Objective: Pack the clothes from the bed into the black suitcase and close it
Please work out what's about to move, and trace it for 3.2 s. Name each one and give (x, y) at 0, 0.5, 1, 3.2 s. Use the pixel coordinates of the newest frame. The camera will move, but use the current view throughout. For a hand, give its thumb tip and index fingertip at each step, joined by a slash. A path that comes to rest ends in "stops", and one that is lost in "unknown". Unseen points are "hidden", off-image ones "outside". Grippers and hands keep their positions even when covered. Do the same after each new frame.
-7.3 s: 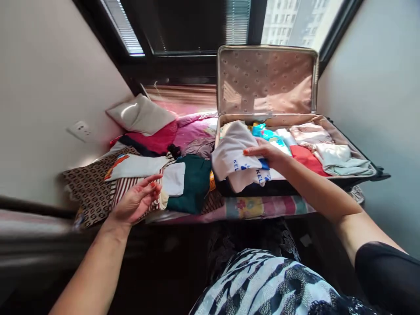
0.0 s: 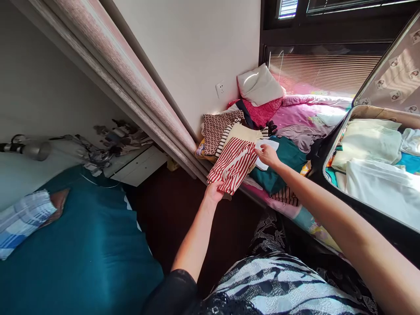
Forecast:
red and white striped garment: (233, 164) (235, 164) (262, 144) outside
left hand: (226, 183)/(226, 174) (227, 182)/(226, 171) (239, 162)/(239, 156) unknown
right hand: (254, 151)/(258, 150) (241, 148)/(245, 148) (287, 126)/(288, 124) (414, 223)/(408, 198)

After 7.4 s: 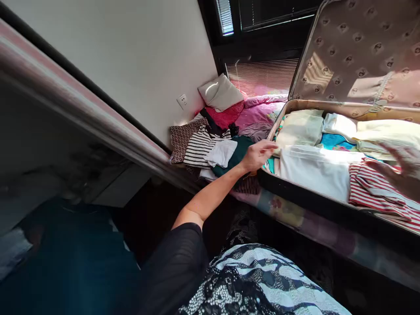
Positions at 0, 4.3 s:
plain white folded garment: (222, 152) (403, 197)
left hand: (276, 149)/(279, 149) (362, 197)/(379, 195)

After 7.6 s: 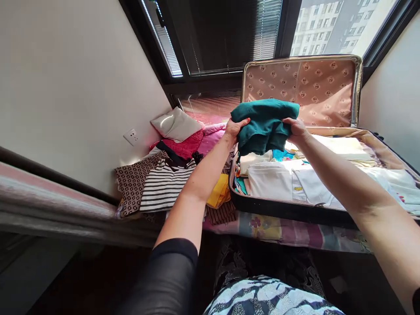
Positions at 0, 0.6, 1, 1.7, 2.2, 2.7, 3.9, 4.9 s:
dark teal garment: (264, 123) (268, 147) stops
yellow garment: (220, 191) (220, 191) (220, 191) (215, 190) (215, 192) (201, 162) (296, 179) (275, 183)
left hand: (255, 117)/(245, 111) (268, 152)/(264, 146) (223, 157)/(219, 154) (209, 182)/(208, 178) (228, 201)/(226, 185) (194, 157)/(189, 151) (286, 186)/(283, 167) (249, 176)/(250, 161)

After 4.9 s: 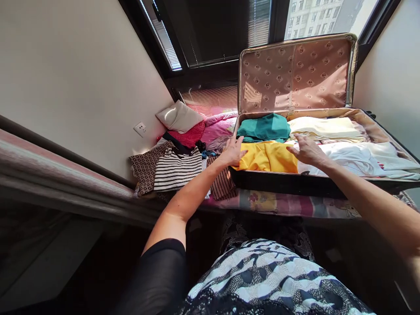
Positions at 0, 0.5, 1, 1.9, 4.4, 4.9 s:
brown striped garment: (222, 182) (222, 182) (222, 182) (221, 176) (252, 150) (248, 150)
left hand: (244, 156)/(246, 143) (250, 170)/(256, 155) (200, 176)/(199, 173) (222, 179)/(217, 176) (256, 169)/(260, 161) unknown
right hand: (283, 151)/(283, 140) (284, 169)/(279, 156) (275, 159)/(273, 150) (241, 203)/(241, 202) (241, 148)/(243, 137) (245, 156)/(243, 143)

